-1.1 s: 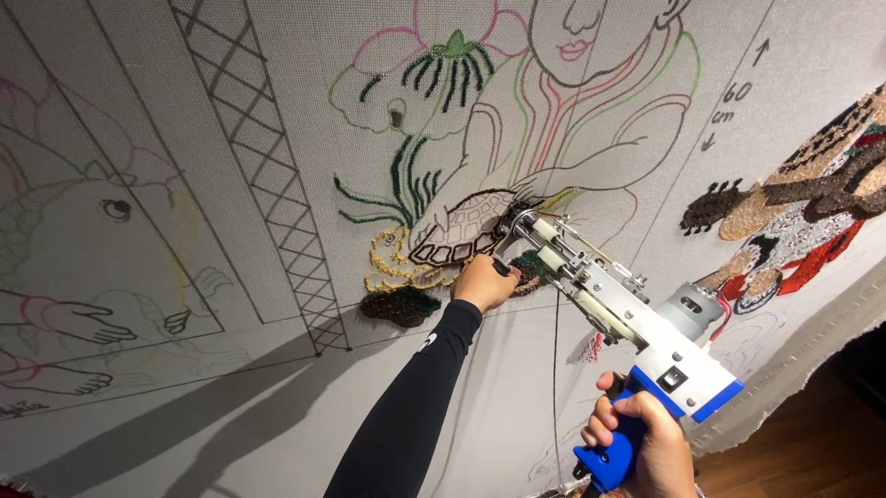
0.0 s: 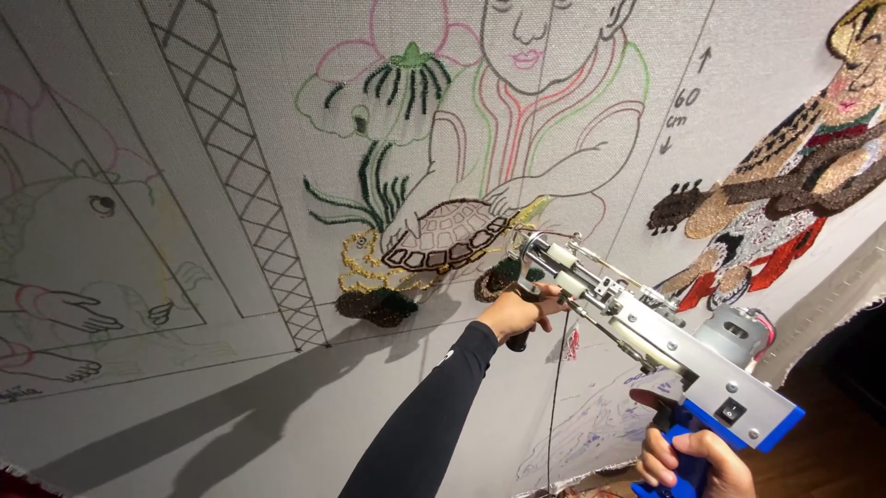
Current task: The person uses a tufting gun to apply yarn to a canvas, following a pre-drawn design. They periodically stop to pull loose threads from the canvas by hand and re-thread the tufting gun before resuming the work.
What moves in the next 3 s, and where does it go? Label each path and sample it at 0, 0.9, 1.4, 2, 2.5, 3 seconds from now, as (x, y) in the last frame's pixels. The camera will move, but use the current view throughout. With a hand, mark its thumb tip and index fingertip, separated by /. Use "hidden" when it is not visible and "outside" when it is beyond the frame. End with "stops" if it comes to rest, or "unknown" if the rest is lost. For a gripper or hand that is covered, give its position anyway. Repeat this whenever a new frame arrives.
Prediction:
white and blue tufting gun: (656, 346) (696, 351) (705, 354) (690, 355) (643, 377) (632, 379)
left hand: (565, 305)/(562, 300) (566, 301)/(550, 277) (509, 219)/(495, 230) (560, 323)/(549, 302) (549, 359)/(544, 346) (542, 372)/(533, 375)
right hand: (686, 445)/(641, 402) (733, 458)/(680, 409) (743, 462)/(683, 405) (731, 464)/(672, 414) (710, 479)/(652, 430) (698, 476)/(645, 434)

